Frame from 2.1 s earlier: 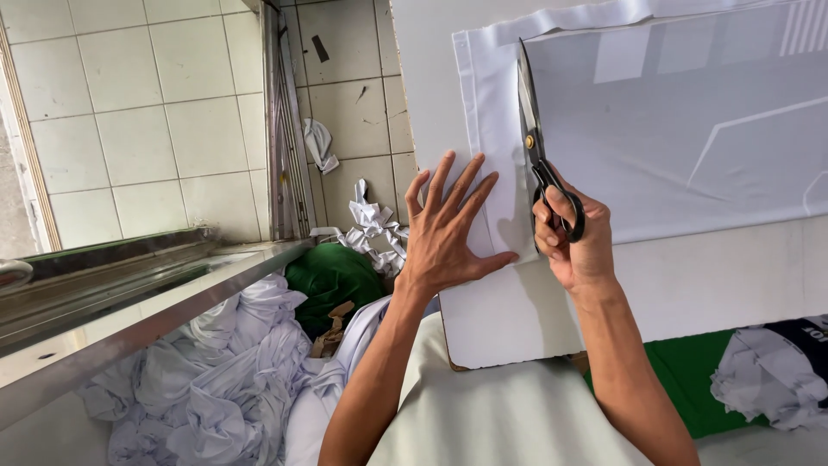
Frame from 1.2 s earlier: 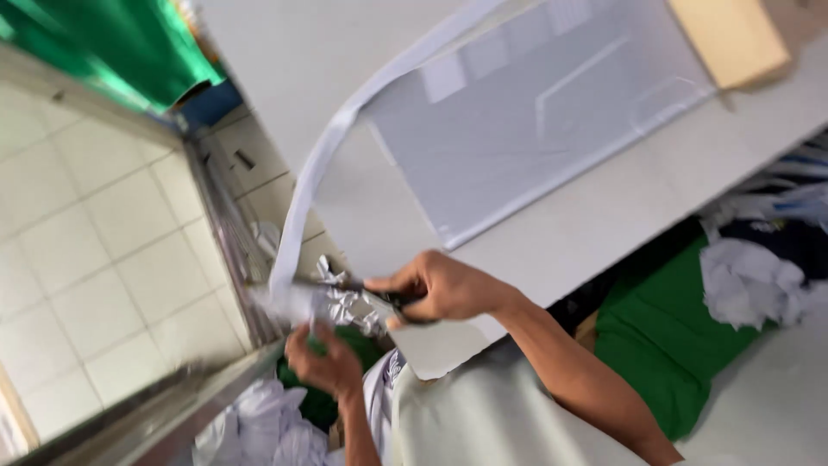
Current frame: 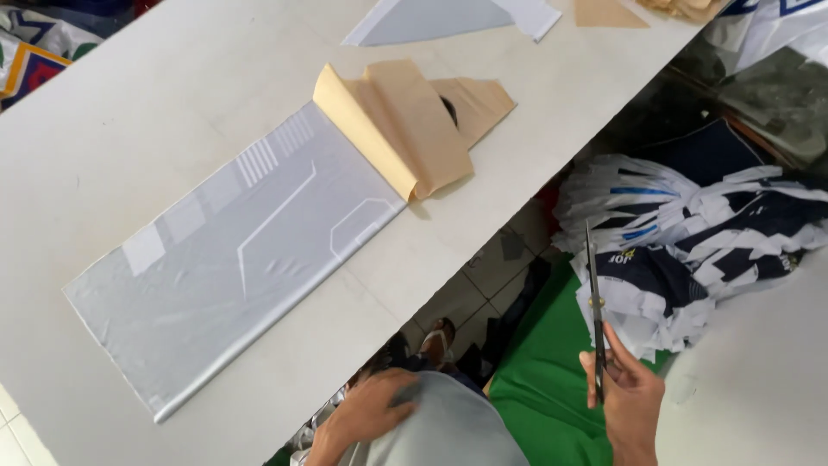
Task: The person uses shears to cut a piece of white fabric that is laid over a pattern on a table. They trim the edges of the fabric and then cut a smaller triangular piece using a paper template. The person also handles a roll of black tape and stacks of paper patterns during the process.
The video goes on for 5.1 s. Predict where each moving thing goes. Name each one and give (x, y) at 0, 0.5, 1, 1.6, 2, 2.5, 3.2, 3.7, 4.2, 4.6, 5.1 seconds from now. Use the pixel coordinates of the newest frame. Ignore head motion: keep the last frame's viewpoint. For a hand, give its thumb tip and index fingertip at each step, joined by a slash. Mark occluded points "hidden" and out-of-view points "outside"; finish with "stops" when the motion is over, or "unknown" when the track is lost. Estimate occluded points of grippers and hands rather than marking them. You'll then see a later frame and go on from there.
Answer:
black tailor's shears: (596, 304) (593, 232) (572, 147) (593, 114) (590, 119) (587, 120) (614, 88) (639, 76) outside outside outside
long grey printed fabric panel: (246, 252) (246, 252) (245, 260) (296, 219) (298, 224) (280, 231) (240, 245) stops
large folded brown paper pattern: (408, 127) (408, 127) (408, 127) (408, 127) (409, 136) (370, 170) (305, 225) stops
black tape roll: (446, 111) (446, 111) (446, 111) (446, 111) (443, 119) (409, 140) (352, 176) stops
left hand: (407, 401)/(419, 378) (232, 280)/(219, 279) (138, 343)/(137, 354) (250, 239)/(201, 272) (228, 258)/(235, 276) unknown
right hand: (578, 360)/(606, 320) (579, 284)/(602, 254) (566, 191)/(585, 167) (586, 158)/(600, 135) (583, 162)/(599, 140) (574, 167)/(592, 144) (606, 143)/(616, 117) (639, 132)/(644, 98) (619, 59)/(616, 22) outside outside

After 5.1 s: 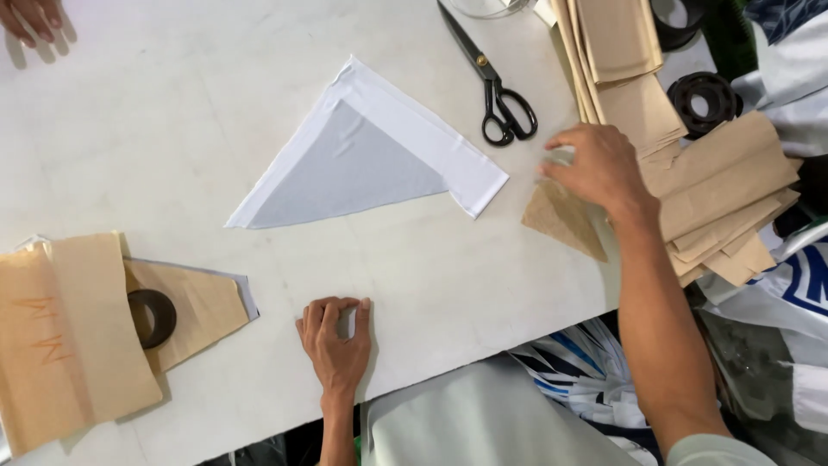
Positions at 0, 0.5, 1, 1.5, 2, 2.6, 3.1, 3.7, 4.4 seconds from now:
small brown paper template: (563, 217) (504, 271) (408, 372) (386, 327) (369, 235) (346, 186) stops
left hand: (365, 301)/(357, 308) (378, 311)/(378, 297) (395, 352)/(410, 336) (369, 293)/(379, 310) (312, 253)/(308, 221) (304, 209)/(305, 204) (298, 208)/(297, 203) (303, 208)/(299, 204) (292, 211)/(286, 209)
right hand: (539, 169)/(545, 144) (509, 270)/(507, 267) (464, 313)/(452, 334) (402, 319)/(406, 298) (398, 215)/(405, 212) (366, 168)/(356, 156) (363, 171)/(356, 155) (366, 183)/(364, 163) (367, 188)/(362, 173)

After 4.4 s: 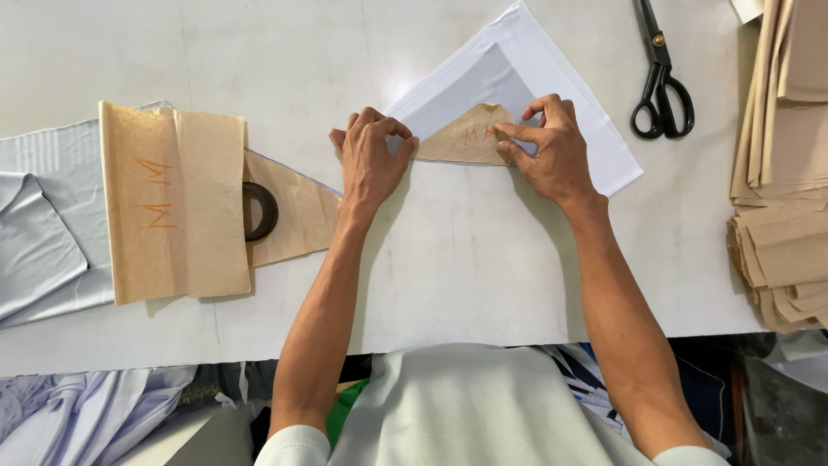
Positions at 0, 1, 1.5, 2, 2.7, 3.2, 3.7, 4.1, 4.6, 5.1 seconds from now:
black tailor's shears: (660, 49) (660, 49) (660, 49) (660, 49) (660, 49) (660, 49) (660, 49) (660, 49) (657, 50) (681, 69)
left hand: (413, 145)/(408, 142) (416, 148)/(413, 141) (417, 151)/(412, 141) (417, 151)/(413, 140) (437, 135)/(440, 120) (481, 142)/(488, 117) (495, 158)/(495, 121) (492, 159)/(495, 125) (489, 157)/(495, 127) (488, 157)/(494, 132)
right hand: (497, 143)/(496, 126) (492, 146)/(494, 125) (494, 148)/(494, 123) (495, 150)/(484, 125) (495, 153)/(485, 125) (493, 152)/(489, 131) (500, 149)/(494, 134) (620, 111)/(623, 96) (651, 119)/(671, 90) (679, 130)/(691, 78)

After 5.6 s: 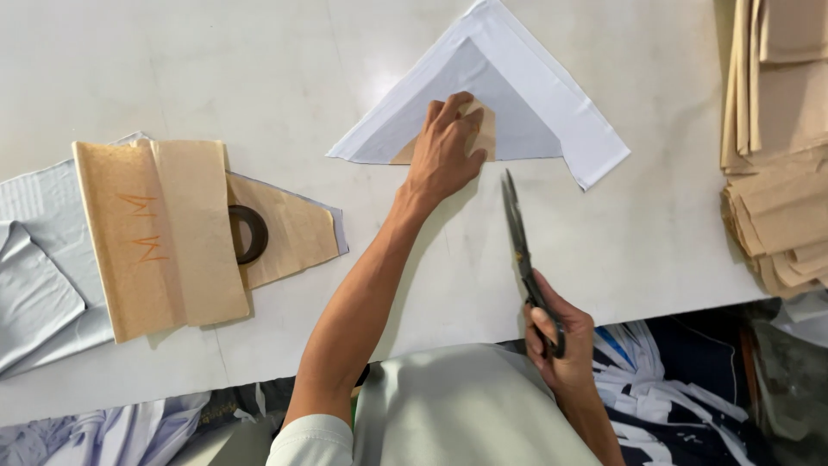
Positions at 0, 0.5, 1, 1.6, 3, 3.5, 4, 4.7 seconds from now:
black tailor's shears: (524, 264) (505, 243) (500, 233) (499, 223) (500, 203) (504, 196) (503, 193) (505, 189)
right hand: (534, 309)/(538, 274) (501, 288)/(511, 256) (491, 284)/(510, 248) (491, 274)/(505, 241) (491, 254)/(509, 220) (497, 247)/(510, 216) (493, 245)/(509, 211) (494, 242)/(511, 206)

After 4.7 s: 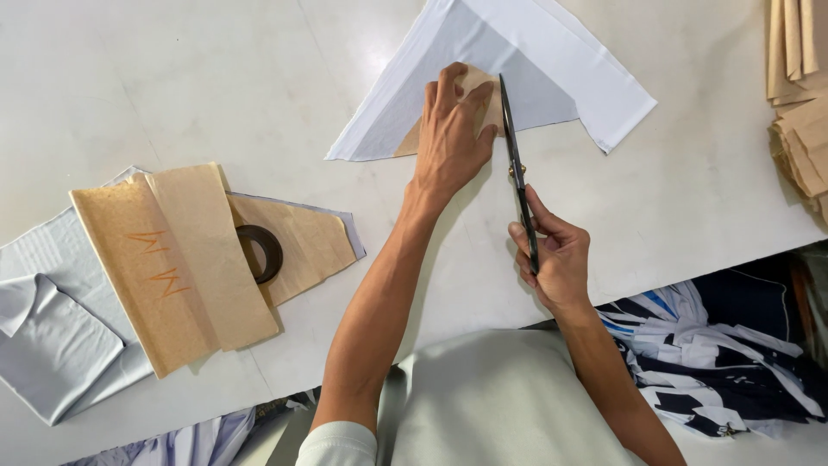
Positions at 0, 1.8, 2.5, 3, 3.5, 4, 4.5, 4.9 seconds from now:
black tailor's shears: (517, 173) (579, 133) (590, 115) (581, 116) (576, 113) (576, 115) (565, 112) (561, 107)
left hand: (487, 130)/(490, 90) (487, 109)/(498, 85) (462, 135)/(476, 111) (451, 141)/(476, 101) stops
right hand: (513, 229)/(526, 186) (632, 169)/(606, 141) (658, 147)/(617, 114) (643, 156)/(606, 116) (632, 161)/(600, 116) (632, 164)/(602, 118) (617, 162)/(588, 114) (612, 157)/(584, 108)

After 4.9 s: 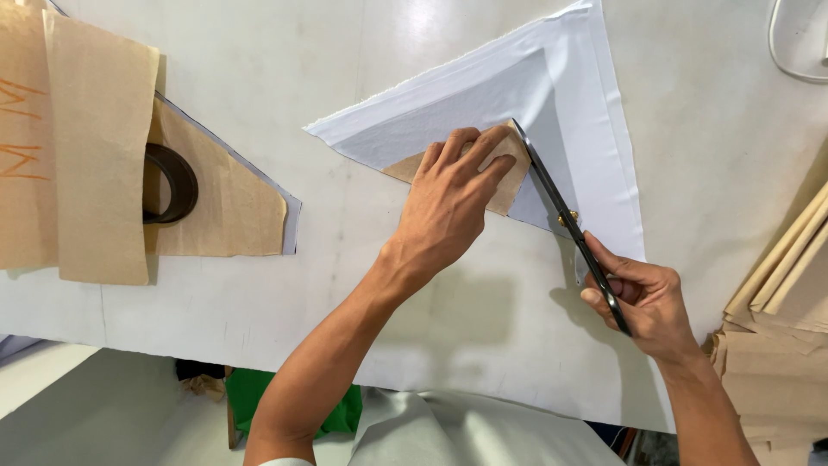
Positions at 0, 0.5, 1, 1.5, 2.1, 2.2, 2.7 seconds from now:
black tailor's shears: (569, 220) (568, 212) (570, 210) (569, 207) (625, 178) (640, 162) (668, 119)
left hand: (456, 186)/(501, 167) (455, 187)/(502, 167) (453, 186)/(503, 166) (457, 190)/(499, 172) (487, 178)/(501, 165) (509, 187)/(506, 155) (487, 176)/(507, 138)
right hand: (584, 295)/(588, 234) (584, 287)/(586, 228) (587, 284)/(587, 224) (590, 282)/(590, 221) (696, 245)/(659, 188) (717, 218)/(679, 167) (774, 153)/(696, 107)

